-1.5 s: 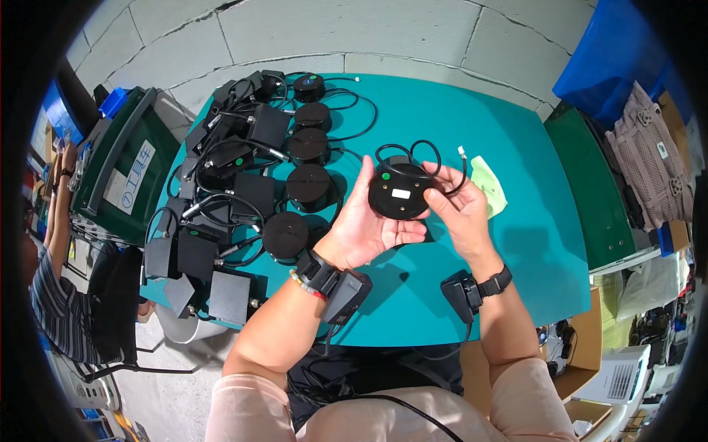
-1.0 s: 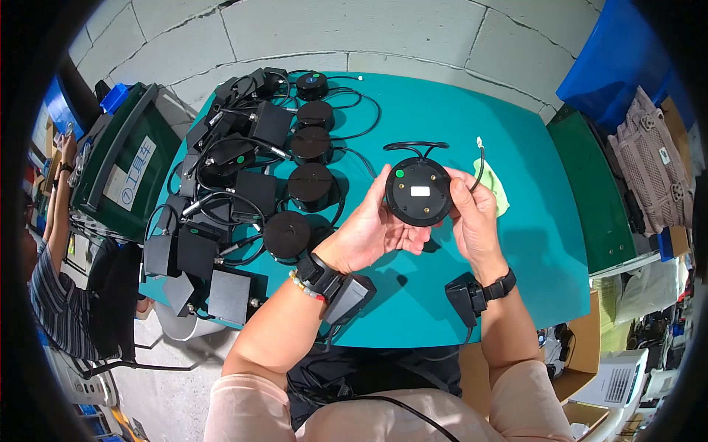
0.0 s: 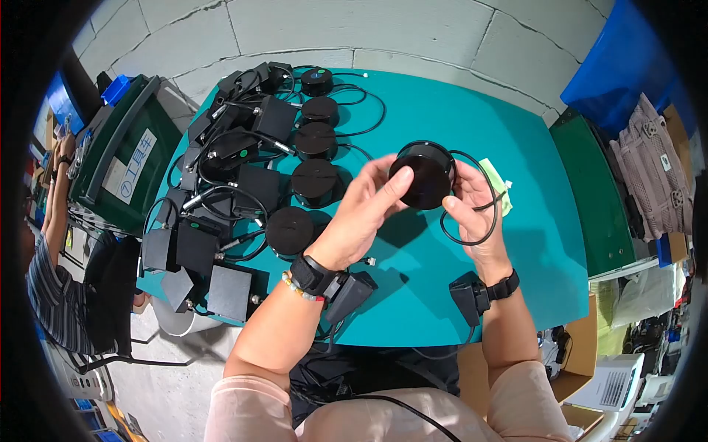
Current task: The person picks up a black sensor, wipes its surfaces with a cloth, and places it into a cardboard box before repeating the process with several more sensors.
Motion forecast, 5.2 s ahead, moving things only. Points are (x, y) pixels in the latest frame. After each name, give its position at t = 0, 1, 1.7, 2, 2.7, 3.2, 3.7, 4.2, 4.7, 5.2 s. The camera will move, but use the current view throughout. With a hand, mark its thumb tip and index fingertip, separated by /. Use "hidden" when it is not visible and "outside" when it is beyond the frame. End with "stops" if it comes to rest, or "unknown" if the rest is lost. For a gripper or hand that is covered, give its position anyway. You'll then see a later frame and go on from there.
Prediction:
round black sensor with cable: (423, 175) (419, 178) (412, 183) (413, 187) (447, 186) (445, 114) (327, 56) (320, 73) stops
left hand: (404, 171)/(397, 152) (427, 216)/(403, 151) (418, 206)/(406, 155) (410, 216)/(410, 156) (426, 203)/(417, 171) (414, 199)/(401, 187) (397, 201)/(389, 193) (388, 200)/(387, 191) (398, 196)/(394, 190) (406, 202)/(403, 198)
right hand: (447, 199)/(447, 160) (417, 218)/(436, 171) (416, 216)/(430, 176) (414, 226)/(424, 183) (478, 175)/(456, 169) (453, 114)/(464, 102) (333, 49)/(337, 53) (325, 60)/(330, 67) (485, 77)/(475, 83) (625, 379)/(623, 375)

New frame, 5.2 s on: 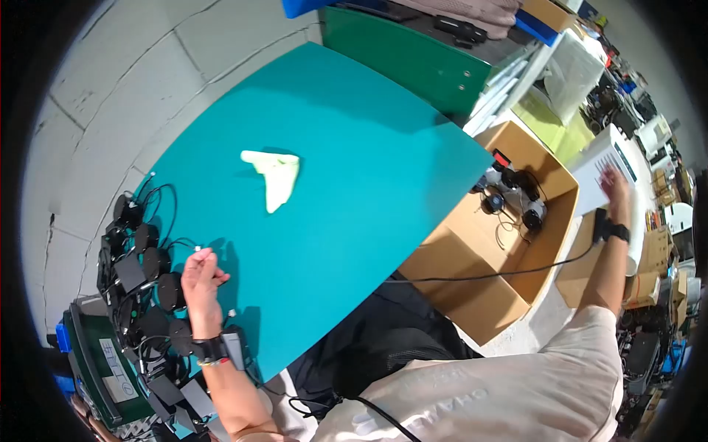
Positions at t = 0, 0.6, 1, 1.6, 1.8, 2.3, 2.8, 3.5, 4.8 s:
round black sensor with blue logo: (492, 203) (492, 203) (486, 199) (512, 207) (552, 171) (231, 76) (197, 221) (174, 229) (178, 246)
light green cloth: (275, 175) (275, 175) (275, 175) (275, 175) (275, 175) (275, 175) (275, 175) (275, 175) (247, 137)
left hand: (210, 256)/(209, 253) (226, 266)/(212, 251) (221, 264)/(208, 253) (216, 259)/(214, 248) (217, 257)/(215, 247) (181, 231)/(197, 214) (189, 228)/(205, 208) (161, 247)/(181, 220) (171, 250)/(180, 227)
right hand: (609, 170)/(603, 167) (495, 210)/(507, 201) (482, 211)/(493, 195) (516, 201)/(514, 201) (559, 174)/(553, 164) (243, 105)/(252, 22) (219, 245)/(180, 189) (247, 156)/(252, 170) (246, 149)/(254, 149)

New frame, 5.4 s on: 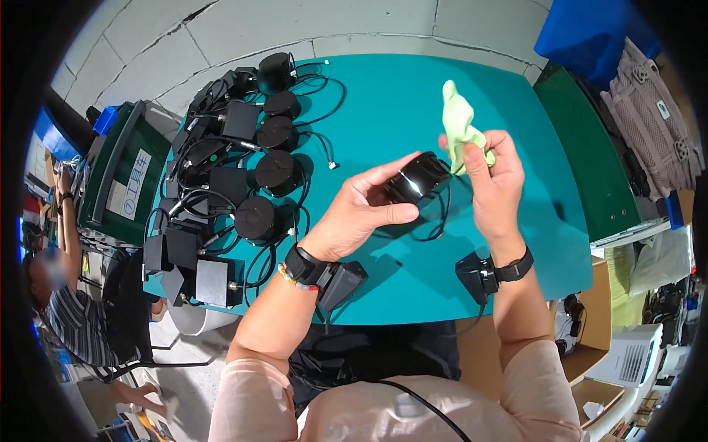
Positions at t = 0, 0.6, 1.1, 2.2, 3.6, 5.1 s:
round black sensor with blue logo: (417, 179) (371, 152) (356, 149) (345, 143) (324, 150) (362, 159)
light green cloth: (460, 127) (480, 129) (485, 169) stops
left hand: (415, 210)/(417, 160) (335, 141)/(376, 133) (312, 133)/(364, 135) (295, 132)/(355, 135) (277, 139)/(375, 139) (324, 137)/(359, 132)
right hand: (457, 151)/(472, 153) (473, 142)/(488, 143) (461, 193)/(421, 179) (472, 138)/(457, 152) (412, 185)/(418, 190) (417, 240)/(420, 236)

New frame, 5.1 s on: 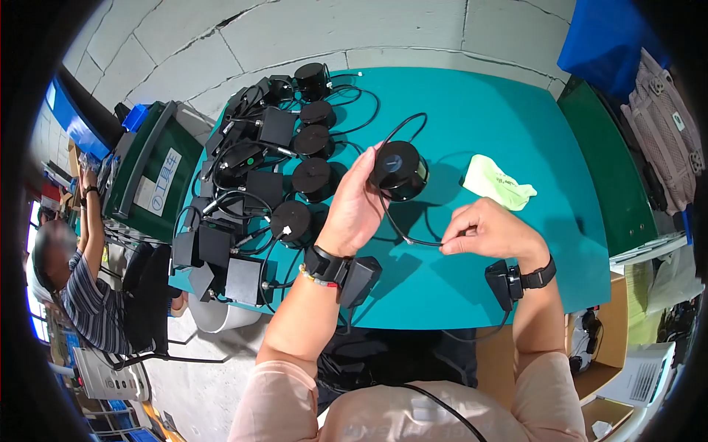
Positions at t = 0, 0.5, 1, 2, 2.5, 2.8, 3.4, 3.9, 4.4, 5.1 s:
round black sensor with blue logo: (399, 170) (413, 198) (389, 157) (312, 98) (318, 98) (319, 97) (306, 101) stops
left hand: (364, 148)/(396, 144) (387, 169)/(427, 174) (343, 118)/(389, 125) (305, 85)/(298, 86) (331, 120)/(312, 87) (333, 116)/(310, 87) (319, 107)/(290, 99) (396, 84)/(366, 73) (464, 233)/(439, 202) (440, 236)/(433, 196)
right hand: (447, 248)/(450, 245) (454, 198)/(457, 187) (459, 187)/(464, 172) (456, 188)/(456, 177) (454, 190)/(454, 179) (455, 191)/(455, 180) (454, 192)/(453, 180) (479, 172)/(480, 158) (629, 334)/(629, 329) (572, 364)/(580, 363)

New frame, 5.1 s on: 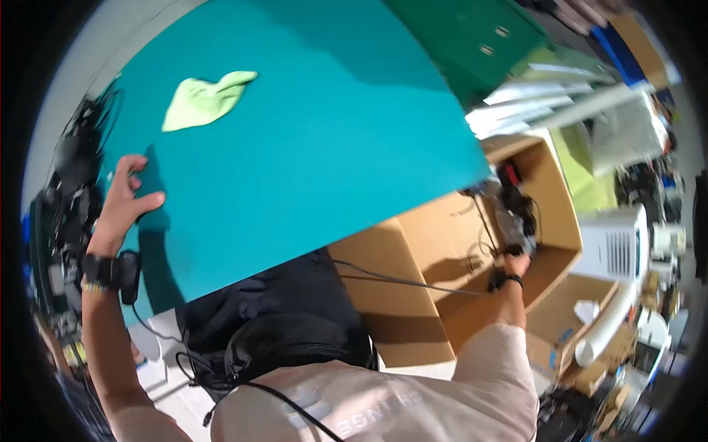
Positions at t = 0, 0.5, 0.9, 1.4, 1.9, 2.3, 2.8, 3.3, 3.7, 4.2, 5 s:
round black sensor with cable: (514, 251) (505, 255) (499, 260) (479, 242) (536, 260) hidden (71, 182) (81, 175) (76, 175) (78, 183) (82, 181)
light green cloth: (204, 101) (204, 101) (204, 101) (204, 101) (204, 101) (204, 101) (204, 101) (204, 101) (204, 101) (184, 108) (89, 128)
left hand: (158, 200)/(145, 162) (161, 199)/(144, 162) (161, 202)/(146, 162) (163, 201)/(146, 162) (165, 201)/(149, 165) (109, 189)/(129, 169) (58, 191)/(75, 156) (66, 181)/(83, 156) (59, 188)/(80, 158) (58, 190)/(82, 164) (69, 180)/(85, 159)
right hand: (509, 256)/(520, 252) (501, 265)/(512, 258) (492, 264)/(507, 263) (477, 245)/(483, 250) (529, 255)/(522, 264) unknown

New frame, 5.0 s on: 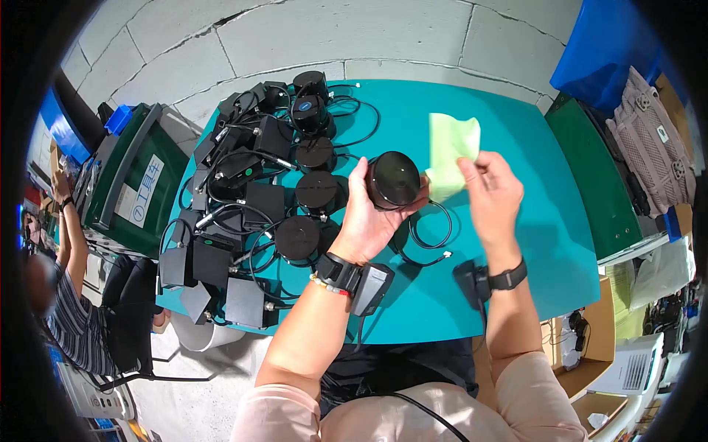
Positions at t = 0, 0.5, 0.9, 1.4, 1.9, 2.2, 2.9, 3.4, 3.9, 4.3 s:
round black sensor with cable: (393, 180) (425, 201) (420, 198) (417, 191) (382, 162) (324, 152) (382, 166) (387, 177) (387, 165) (404, 171)
light green cloth: (451, 152) (440, 166) (485, 180) stops
left hand: (362, 159)/(413, 167) (403, 173)/(440, 181) (440, 226)/(419, 173) (435, 219)/(408, 161) (338, 155)/(405, 159) (286, 157)/(350, 139) (332, 156)/(402, 157) (340, 157)/(411, 164) (355, 158)/(397, 152) (384, 162)/(411, 172)
right hand: (452, 173)/(456, 166) (455, 171)/(452, 159) (438, 180)/(429, 167) (444, 185)/(426, 163) (425, 204)/(413, 176) (462, 172)/(448, 171) (486, 158)/(474, 150) (451, 171)/(441, 180) (422, 193)/(421, 182) (440, 181)/(430, 173)

